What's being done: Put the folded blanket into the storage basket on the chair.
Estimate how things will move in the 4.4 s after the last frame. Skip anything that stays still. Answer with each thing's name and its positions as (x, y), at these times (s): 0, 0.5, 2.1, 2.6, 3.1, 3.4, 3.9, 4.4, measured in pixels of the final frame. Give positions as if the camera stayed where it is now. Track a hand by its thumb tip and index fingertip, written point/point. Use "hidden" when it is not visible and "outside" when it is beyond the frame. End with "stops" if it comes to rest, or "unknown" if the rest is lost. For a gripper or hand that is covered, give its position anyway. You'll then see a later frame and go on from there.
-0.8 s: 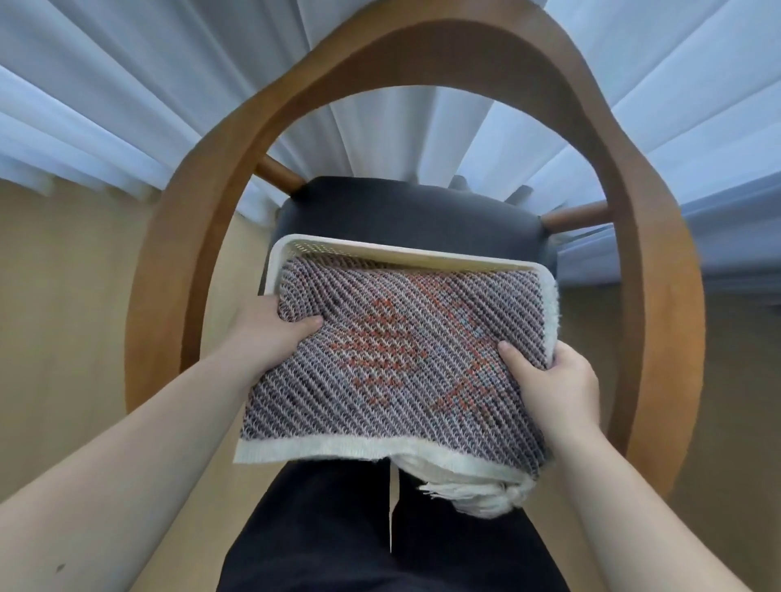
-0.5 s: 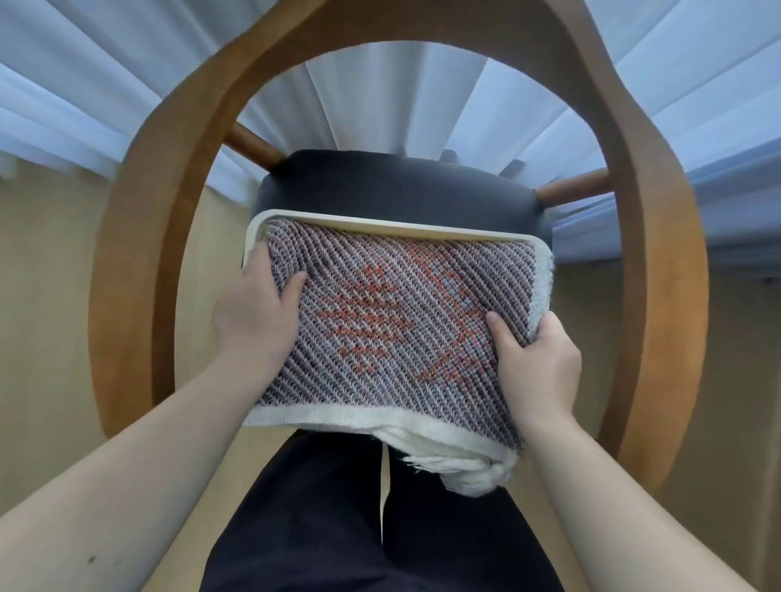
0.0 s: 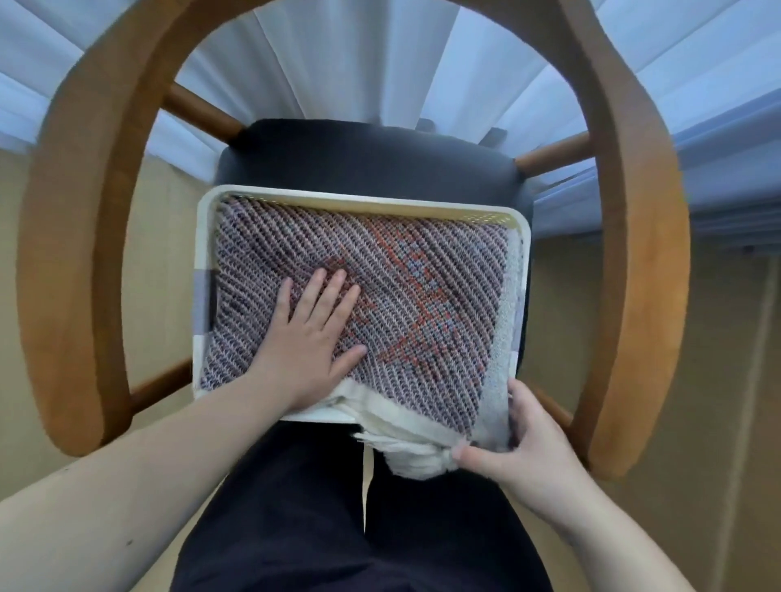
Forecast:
folded patterned knit blanket: (359, 315) (357, 305) (374, 307) (382, 309) (364, 306) (369, 307) (367, 309) (350, 305)
left hand: (360, 339)/(346, 280) (464, 417)/(460, 321) (457, 359)/(437, 293) (469, 349)/(468, 300) (462, 351)/(455, 293) (471, 369)/(469, 309) (474, 382)/(481, 327) (435, 377)/(473, 321)
right hand: (449, 456)/(467, 382) (461, 399)/(464, 352) (458, 360)/(440, 323) unknown

